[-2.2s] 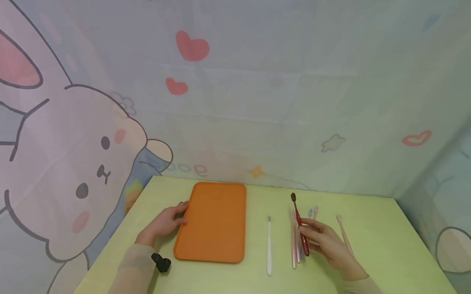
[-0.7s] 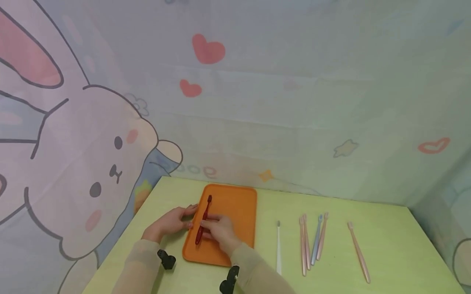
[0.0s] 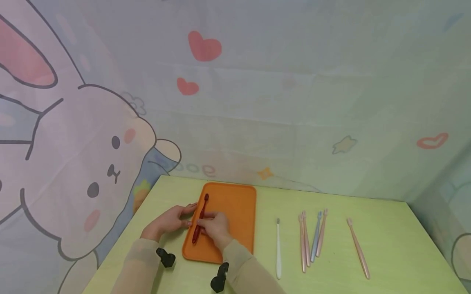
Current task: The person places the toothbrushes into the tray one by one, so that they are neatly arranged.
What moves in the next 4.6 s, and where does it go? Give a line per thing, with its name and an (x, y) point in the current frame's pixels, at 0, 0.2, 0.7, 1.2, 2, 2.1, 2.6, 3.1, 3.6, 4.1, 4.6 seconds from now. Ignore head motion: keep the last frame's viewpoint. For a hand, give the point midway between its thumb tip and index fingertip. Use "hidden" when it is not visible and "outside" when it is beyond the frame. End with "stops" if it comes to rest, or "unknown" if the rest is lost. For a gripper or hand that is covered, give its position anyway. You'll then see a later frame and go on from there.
right hand: (200, 213) (200, 214) (199, 215) (200, 216) (198, 215) (198, 215) (198, 215) (198, 215) (202, 213) (213, 208) (235, 201)

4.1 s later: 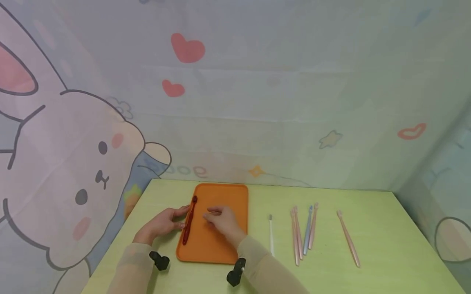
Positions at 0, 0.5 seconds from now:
right hand: (206, 208) (227, 201)

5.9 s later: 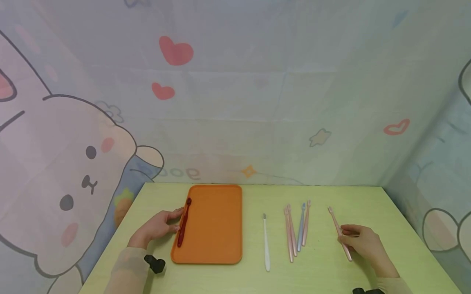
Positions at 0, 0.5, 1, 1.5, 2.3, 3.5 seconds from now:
light pink toothbrush: (340, 234) (340, 234) (339, 233) (340, 234) (318, 224) (240, 221)
right hand: (332, 226) (331, 227) (331, 228) (332, 228) (311, 217) (238, 218)

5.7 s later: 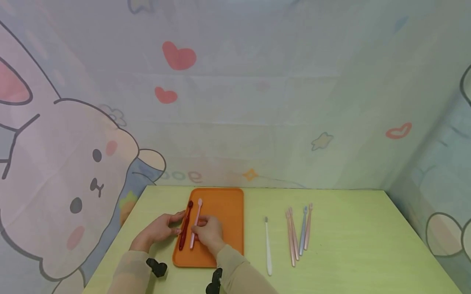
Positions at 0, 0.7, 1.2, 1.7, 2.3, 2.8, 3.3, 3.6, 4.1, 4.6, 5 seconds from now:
right hand: (196, 218) (194, 219) (193, 220) (193, 221) (192, 221) (192, 222) (192, 222) (193, 221) (195, 219) (201, 217) (212, 212)

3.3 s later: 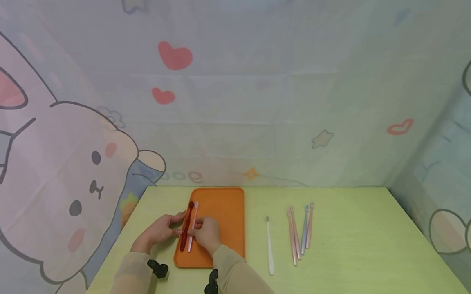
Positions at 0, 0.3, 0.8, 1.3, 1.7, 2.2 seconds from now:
right hand: (193, 222) (194, 222) (196, 219) (202, 217) (213, 213) (234, 206)

